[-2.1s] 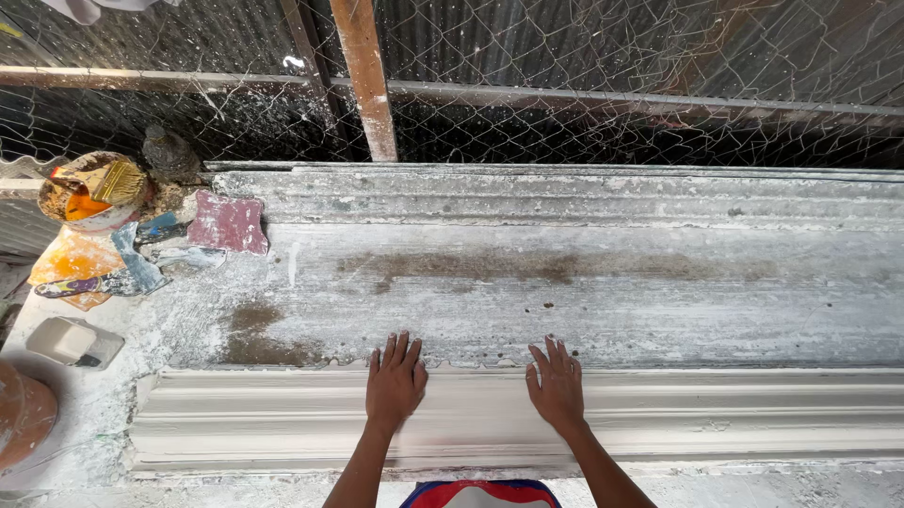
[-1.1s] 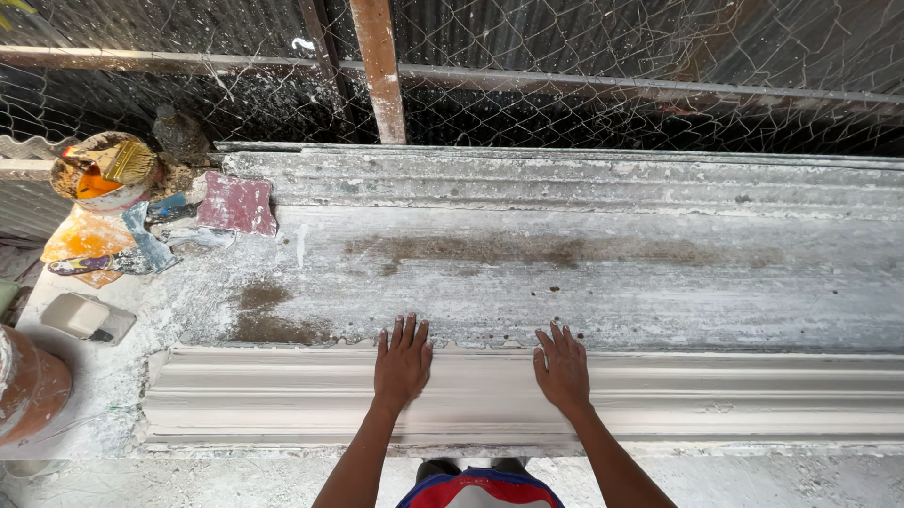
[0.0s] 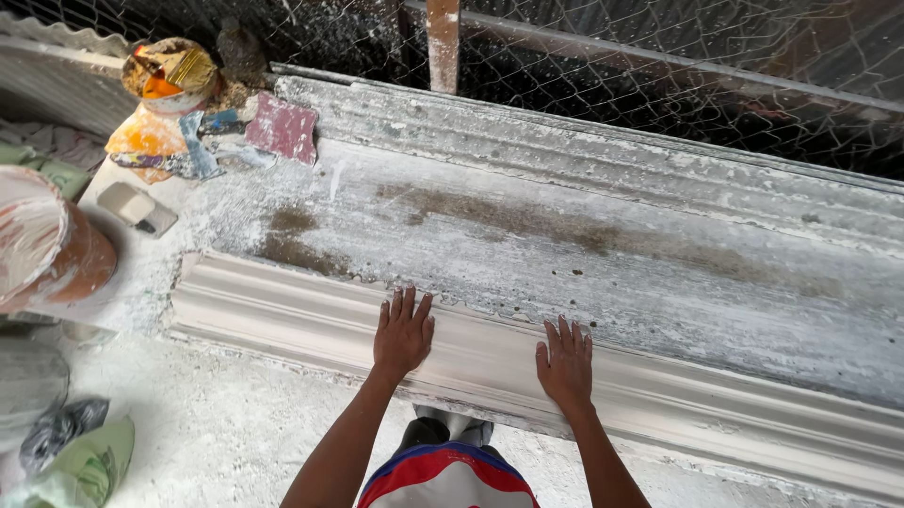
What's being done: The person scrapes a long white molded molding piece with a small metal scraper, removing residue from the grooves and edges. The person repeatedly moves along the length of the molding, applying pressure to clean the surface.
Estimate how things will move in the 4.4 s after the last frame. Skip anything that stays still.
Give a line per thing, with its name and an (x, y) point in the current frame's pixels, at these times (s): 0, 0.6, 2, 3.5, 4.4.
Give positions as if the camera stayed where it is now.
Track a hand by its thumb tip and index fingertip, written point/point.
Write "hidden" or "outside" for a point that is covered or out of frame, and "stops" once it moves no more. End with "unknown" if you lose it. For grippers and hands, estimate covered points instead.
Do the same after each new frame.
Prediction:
plaster-coated orange bucket: (45, 243) (45, 243) (45, 243) outside outside
small rectangular plastic tub: (136, 209) (136, 209) (136, 209) (26, 170) outside
left hand: (431, 319)/(427, 294) (433, 328)/(427, 302) (197, 403)/(203, 393) outside outside
right hand: (541, 345)/(548, 322) (544, 342)/(552, 322) (292, 334)/(297, 309) (137, 202)/(172, 183) outside

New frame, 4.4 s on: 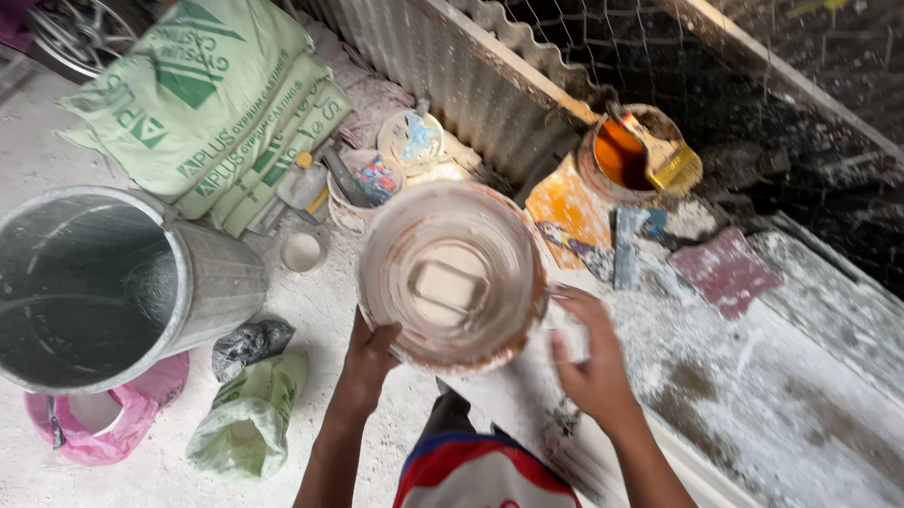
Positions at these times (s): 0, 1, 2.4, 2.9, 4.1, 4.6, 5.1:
plaster-coated orange bucket: (452, 277) (337, 155) (397, 171) stops
small rectangular plastic tub: (446, 286) (336, 161) hidden hidden hidden hidden hidden
small metal scraper with purple handle: (576, 248) (576, 248) (511, 249) (447, 308) (528, 422) (532, 432) (537, 436)
left hand: (394, 326)/(384, 289) (343, 187)/(319, 188) (490, 271)/(501, 245) (451, 319)/(455, 305) (524, 456)/(518, 440) (525, 459)/(524, 452) (535, 465)/(535, 455)
right hand: (553, 332)/(560, 299) (494, 295)/(490, 293) (625, 432)/(628, 419) (535, 381)/(533, 367) (562, 404)/(559, 399) (570, 404)/(566, 410) (567, 449)/(589, 411)

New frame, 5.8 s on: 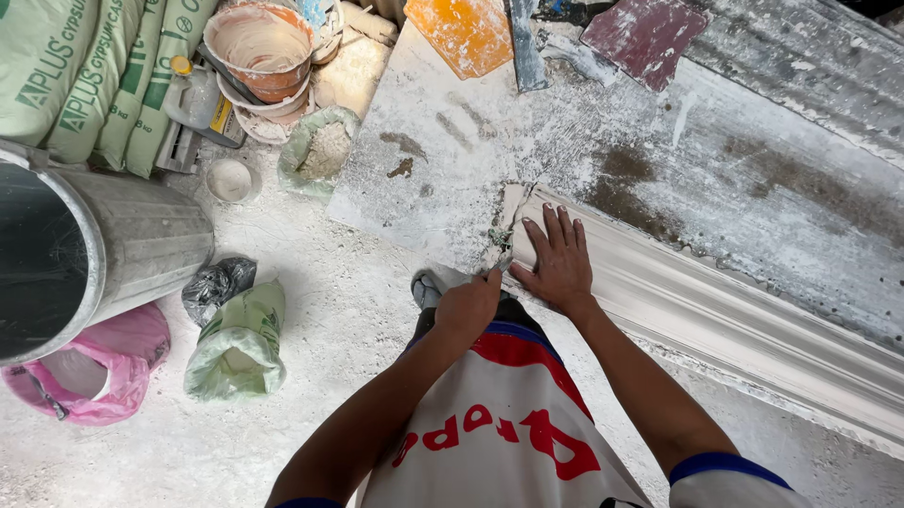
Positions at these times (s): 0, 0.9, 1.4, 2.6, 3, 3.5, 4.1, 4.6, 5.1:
small metal scraper with purple handle: (497, 268) (500, 265) (497, 263) (463, 261) (461, 262) (476, 253) (477, 235) (503, 223) (514, 219)
left hand: (488, 292)/(485, 283) (492, 288)/(491, 275) (489, 286)/(488, 270) (459, 289)/(451, 266) (458, 289)/(452, 263) (467, 280)/(470, 249) (461, 264)/(463, 237) (487, 236)/(490, 227) (503, 242)/(503, 233)
right hand: (511, 265)/(529, 219) (518, 258)/(529, 218) (515, 258)/(529, 217) (487, 246)/(496, 240) (494, 228)/(506, 224) (513, 217)/(518, 229) (502, 228)/(514, 244) (530, 235)/(542, 226) (521, 235)/(543, 215)

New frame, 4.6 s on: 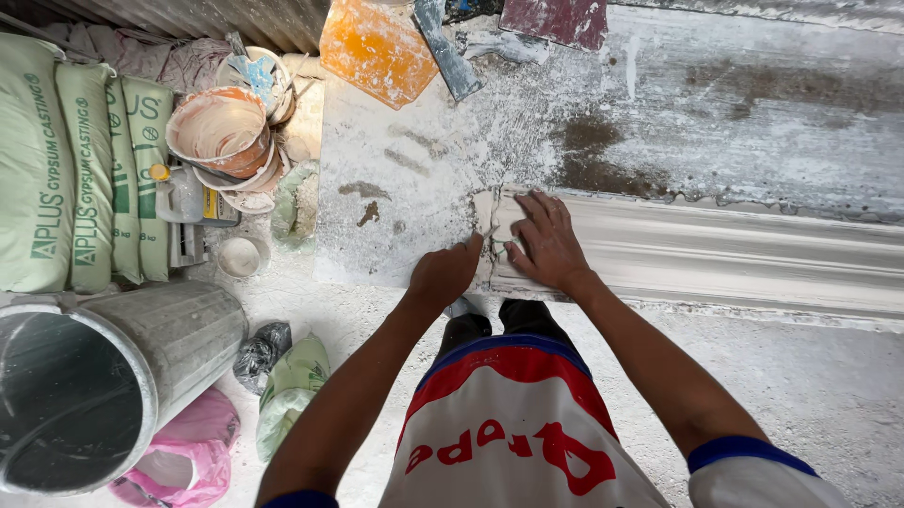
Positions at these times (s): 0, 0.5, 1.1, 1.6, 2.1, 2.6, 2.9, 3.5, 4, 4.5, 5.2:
small metal scraper with purple handle: (479, 240) (487, 234) (473, 257) (474, 242) (473, 249) (460, 242) (472, 245) (481, 227) (457, 233) (448, 259) (457, 266)
left hand: (467, 257)/(467, 248) (483, 260)/(481, 251) (472, 283)/(467, 274) (473, 276)/(466, 257) (467, 274)/(463, 257) (456, 262)/(454, 253) (465, 271)/(460, 247) (481, 261)/(471, 234) (454, 253)/(448, 232) (442, 277)/(440, 258) (435, 284)/(447, 265)
right hand: (508, 245)/(517, 232) (499, 247)/(517, 220) (513, 239)/(517, 209) stops

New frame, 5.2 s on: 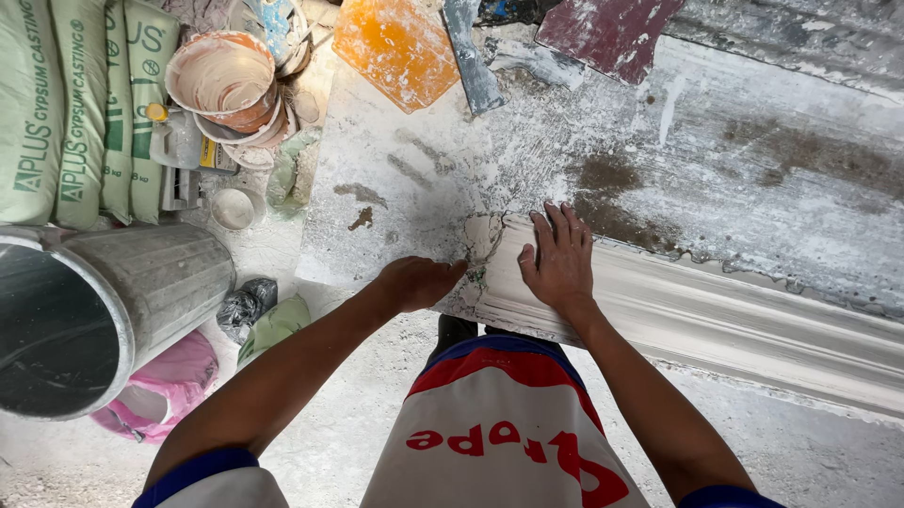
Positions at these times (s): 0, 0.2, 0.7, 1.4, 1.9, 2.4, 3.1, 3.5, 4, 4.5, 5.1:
small metal scraper with purple handle: (469, 264) (478, 261) (480, 261) (483, 250) (496, 231) (468, 266) (471, 268) (485, 260) (487, 245) (452, 288) (463, 288)
left hand: (444, 278)/(459, 260) (456, 278)/(459, 269) (469, 281)/(467, 274) (467, 269)/(467, 255) (495, 257)/(489, 248) (445, 288)/(455, 267) (459, 282)/(462, 268) (471, 276)/(470, 271) (478, 263)/(476, 259) (445, 313)/(442, 306) (453, 322)/(454, 301)
right hand: (528, 246)/(536, 214) (528, 246)/(536, 213) (509, 253)/(533, 216) (510, 252)/(529, 215) (512, 253)/(530, 217) (512, 254)/(530, 216) (516, 253)/(536, 216) (518, 254)/(536, 217) (518, 253)/(536, 215) (517, 250)/(534, 214) (481, 256)/(489, 239)

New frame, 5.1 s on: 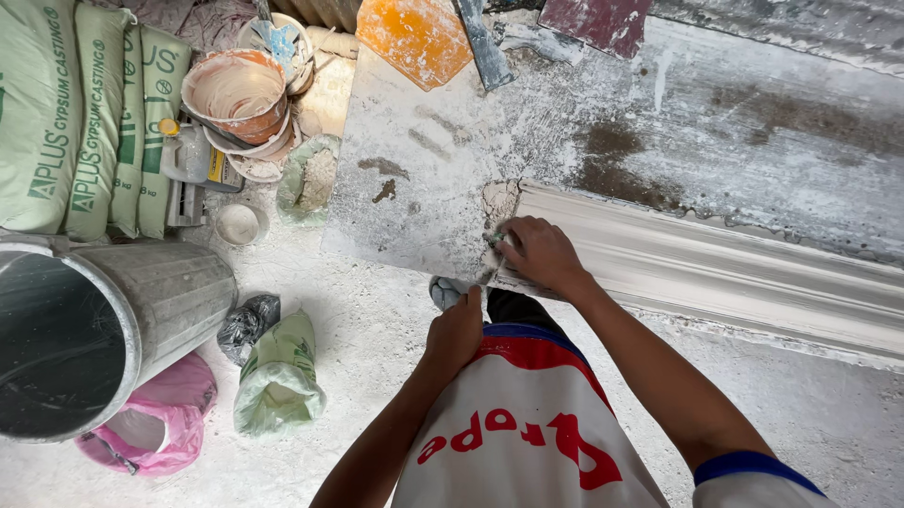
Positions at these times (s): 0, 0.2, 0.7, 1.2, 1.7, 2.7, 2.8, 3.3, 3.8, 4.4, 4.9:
small metal scraper with purple handle: (482, 281) (484, 281) (477, 280) (483, 253) (482, 256) (489, 287) (485, 285) (475, 253) (484, 252) (493, 254) (496, 243)
left hand: (474, 315)/(474, 294) (473, 317)/(471, 297) (467, 309)/(463, 295) (481, 286)/(477, 271) (475, 284)/(472, 269) (502, 278)/(494, 261) (497, 273)/(490, 257) (472, 280)/(464, 267) (474, 283)/(471, 269) (490, 276)/(484, 262) (492, 271)/(490, 260)
right hand: (500, 245)/(506, 230) (486, 242)/(503, 226) (497, 223)/(501, 231) (501, 220)/(499, 225) (501, 226)/(504, 233) (520, 247)/(497, 235) (518, 249)/(501, 240) (504, 227)/(507, 236) (500, 229)/(509, 232) (513, 234)/(515, 230) (512, 232)/(516, 231)

